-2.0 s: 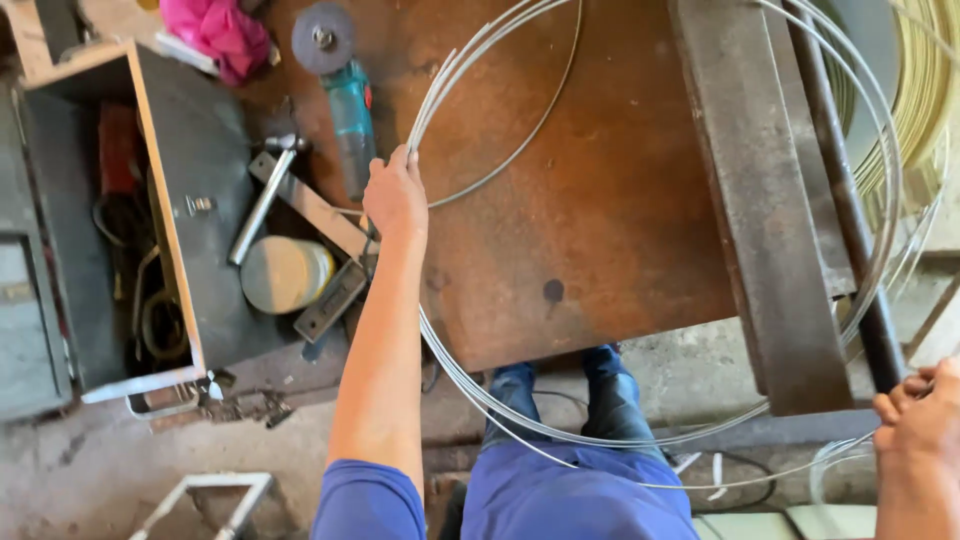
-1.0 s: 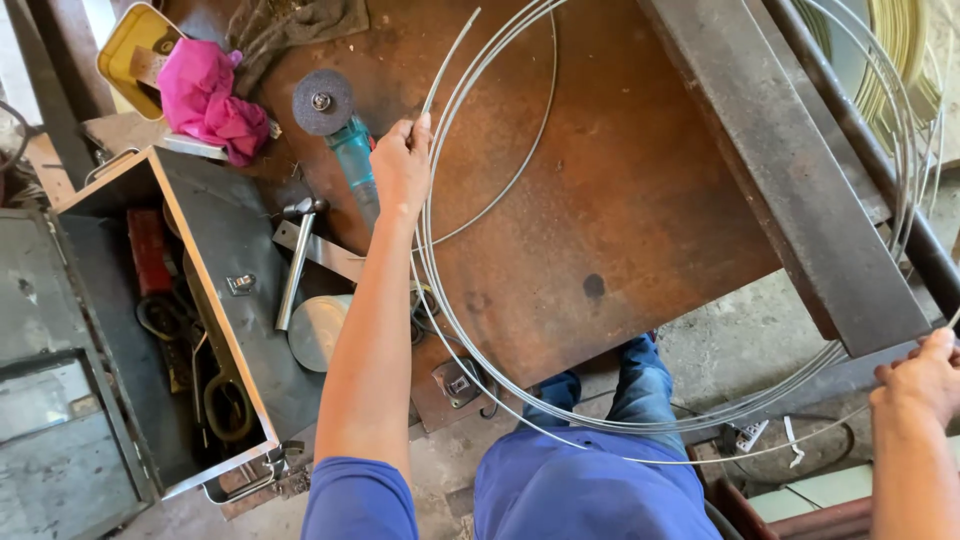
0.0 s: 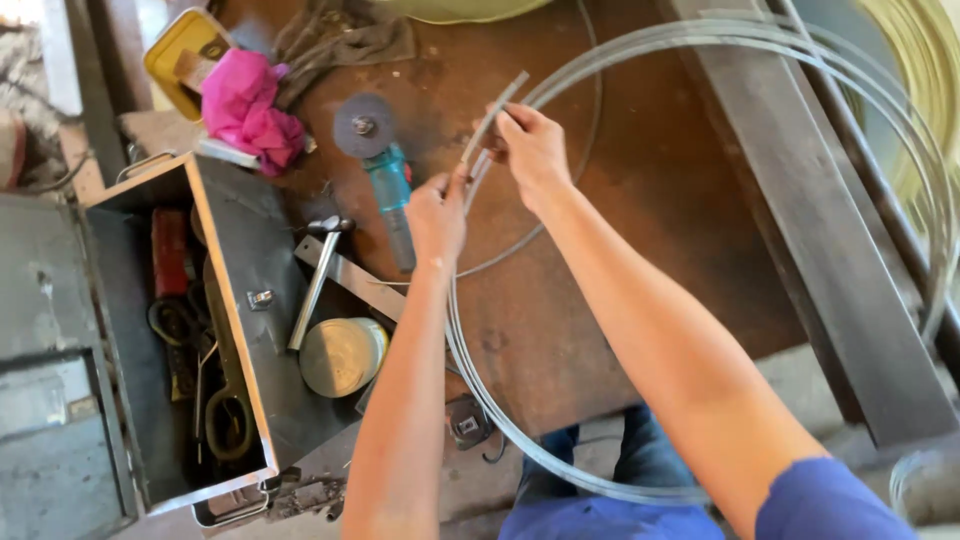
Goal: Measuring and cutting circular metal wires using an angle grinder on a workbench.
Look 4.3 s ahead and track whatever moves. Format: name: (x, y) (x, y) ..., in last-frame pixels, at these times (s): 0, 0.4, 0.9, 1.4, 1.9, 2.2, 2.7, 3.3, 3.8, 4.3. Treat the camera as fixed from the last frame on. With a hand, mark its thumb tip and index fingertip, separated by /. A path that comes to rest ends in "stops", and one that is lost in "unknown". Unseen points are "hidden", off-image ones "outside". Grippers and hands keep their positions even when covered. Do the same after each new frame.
bundle of circular metal wires: (562, 78) (537, 93) (486, 151) (548, 90) (548, 101) (567, 97) (576, 75) (610, 64) (600, 59) (552, 102)
left hand: (462, 168)/(461, 188) (450, 165)/(451, 187) (455, 142)/(461, 163) (447, 265)/(460, 287) (433, 246)/(443, 270) (464, 261)/(470, 273) outside (699, 536)/(676, 532) (848, 522)/(827, 518) (846, 462)/(833, 463)
right hand: (502, 116)/(489, 112) (482, 127)/(472, 129) (462, 398)/(460, 422) (507, 436)/(512, 458) outside outside outside outside outside outside

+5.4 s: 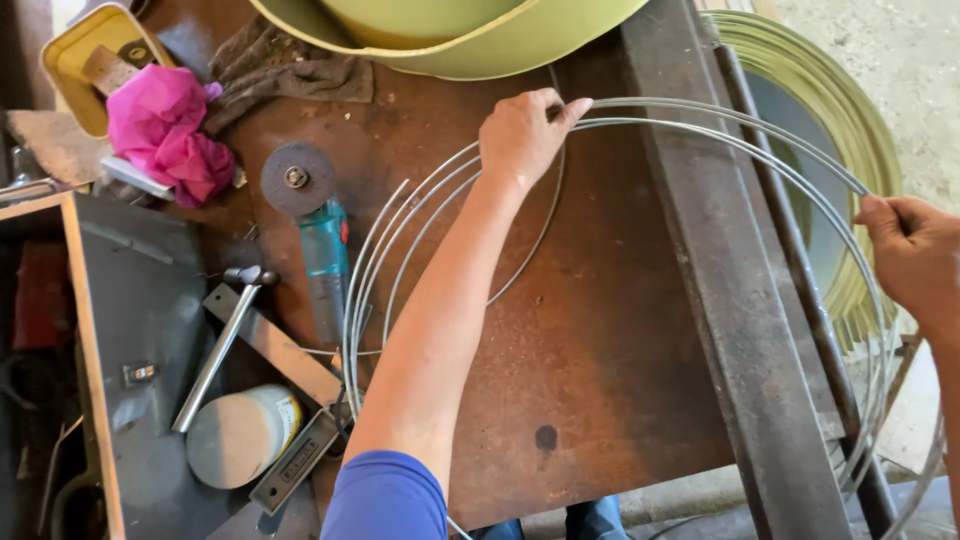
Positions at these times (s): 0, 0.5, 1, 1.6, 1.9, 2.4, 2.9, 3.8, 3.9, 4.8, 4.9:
teal angle grinder: (322, 243) (322, 243) (322, 243) (295, 234) (211, 233) (494, 437) (750, 314) (703, 211) (699, 208) (681, 200) (681, 200)
bundle of circular metal wires: (450, 168) (420, 209) (420, 199) (421, 189) (430, 191) (440, 193) (470, 191) (467, 190) (469, 188) (461, 196) (462, 197)

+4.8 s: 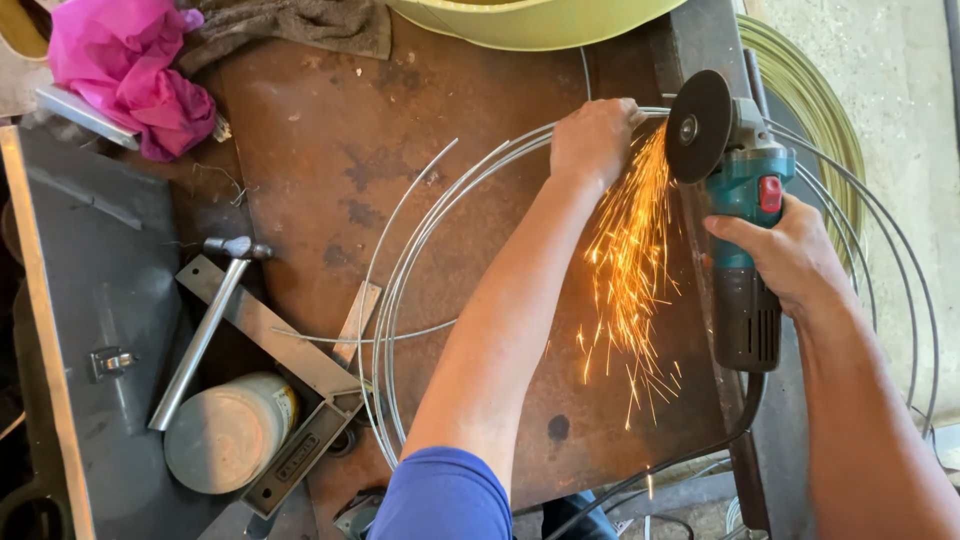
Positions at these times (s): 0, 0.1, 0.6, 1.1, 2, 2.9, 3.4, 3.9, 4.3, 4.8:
teal angle grinder: (744, 210) (742, 210) (731, 195) (716, 201) (714, 202) (695, 189) (697, 189) (692, 196) (697, 203) (416, 177)
bundle of circular metal wires: (487, 165) (489, 167) (478, 166) (478, 167) (472, 173) (454, 175) (459, 175) (457, 175) (520, 138) (520, 138)
left hand: (637, 115)/(630, 122) (637, 116)/(629, 122) (629, 119)/(622, 125) (624, 119)/(617, 122) (625, 104)/(622, 108) (608, 99)/(607, 99) (604, 107)/(604, 104) (599, 109)/(596, 111) (648, 196)/(613, 165) (446, 266)/(374, 179)
right hand: (715, 226)/(717, 210) (714, 226)/(717, 211) (706, 209)/(708, 198) (684, 221)/(692, 204) (678, 228)/(690, 213) (667, 218)/(677, 204) (666, 210)/(675, 197) (673, 212)/(675, 200) (734, 202)/(688, 200) (644, 219)/(635, 202)

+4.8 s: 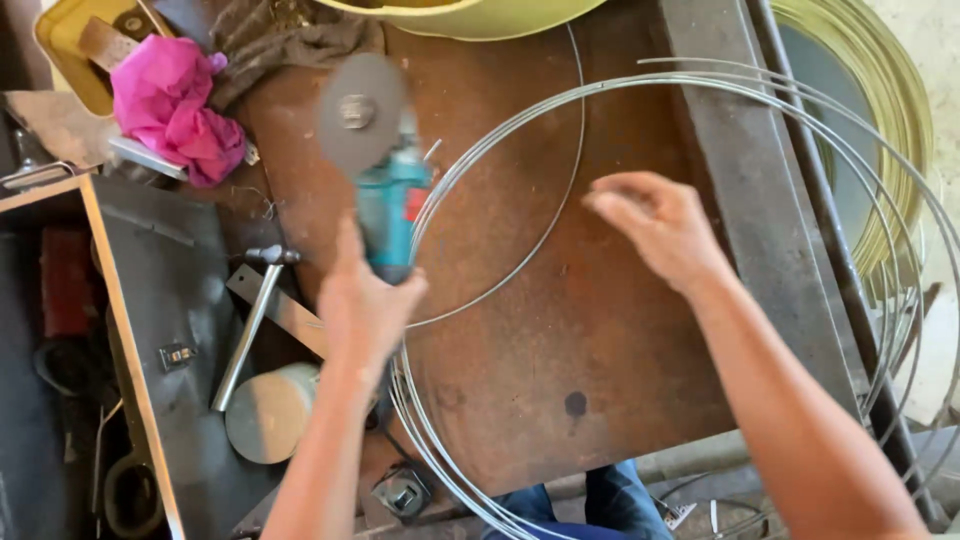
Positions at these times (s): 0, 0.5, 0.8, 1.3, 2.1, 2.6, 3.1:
teal angle grinder: (387, 202) (331, 191) (328, 196) (341, 194) stops
bundle of circular metal wires: (495, 135) (518, 133) (531, 124) (641, 75) (605, 99) (814, 114) outside
left hand: (419, 274)/(348, 211) (366, 243)/(303, 201) (360, 233)/(294, 206) (609, 71)/(591, 67) (597, 59)/(567, 75) (792, 224)/(760, 209) outside
right hand: (599, 205)/(595, 190) (690, 93)/(699, 69) (674, 86)/(680, 72) (736, 48)/(759, 35) (701, 66)/(740, 59) (737, 68)/(740, 76) outside

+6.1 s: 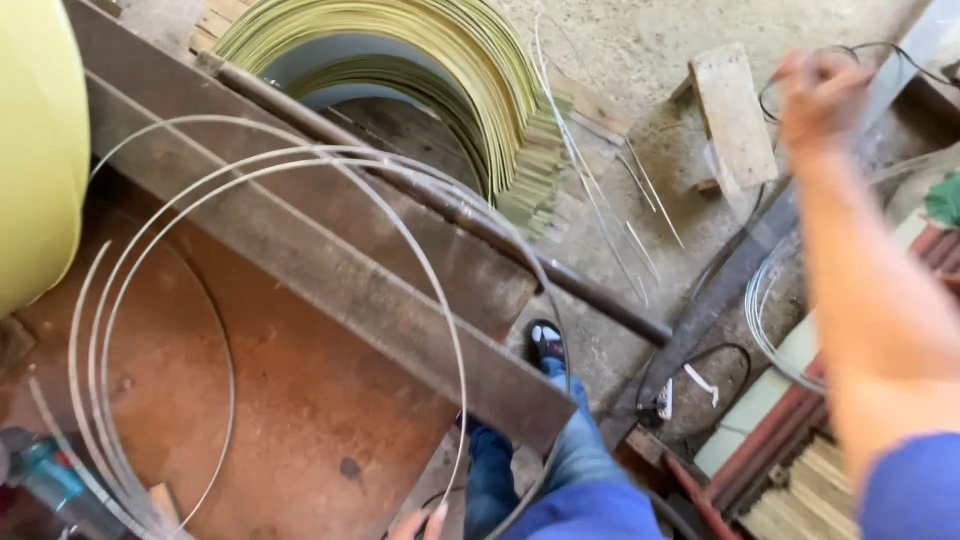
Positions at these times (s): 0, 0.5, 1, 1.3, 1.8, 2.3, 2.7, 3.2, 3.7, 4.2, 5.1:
bundle of circular metal wires: hidden hidden (213, 198) (106, 261) (49, 466) (29, 479) (58, 381) (90, 352) (80, 348) (79, 324) (39, 378)
single curved metal wire: (578, 158) (593, 135) (581, 144) (546, 128) (562, 268) (577, 401) (589, 501) (552, 490) (583, 480) (595, 441) hidden
right hand: (797, 58)/(786, 84) (607, 173)/(614, 170) (587, 191)/(595, 199) (543, 184)/(546, 168) unknown

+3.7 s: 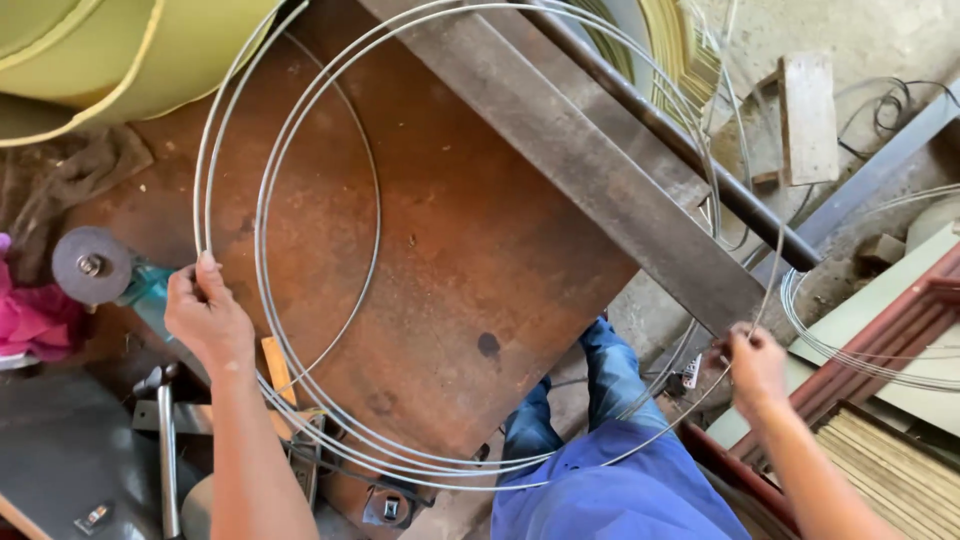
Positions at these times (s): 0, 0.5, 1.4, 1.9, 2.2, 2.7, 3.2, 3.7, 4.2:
bundle of circular metal wires: (285, 143) (280, 122) (245, 162) (233, 142) (262, 94) (268, 88) (258, 96) (252, 104) (334, 55)
single curved metal wire: (762, 307) (801, 259) hidden hidden hidden hidden hidden hidden hidden
left hand: (204, 257)/(212, 271) (212, 256)/(215, 266) (201, 283)/(217, 298) (186, 281)/(205, 298) (244, 126)/(235, 108) (243, 116)/(238, 106) (243, 116)/(233, 87) (227, 103)/(220, 76) (267, 112)/(270, 86)
right hand: (729, 329)/(723, 334) (767, 291)/(762, 286) (266, 100)/(257, 87) (260, 59)/(252, 65) (283, 58)/(271, 65) (290, 73)/(273, 76) (264, 73)/(238, 76) (253, 58)/(232, 70) (271, 219)/(259, 208)

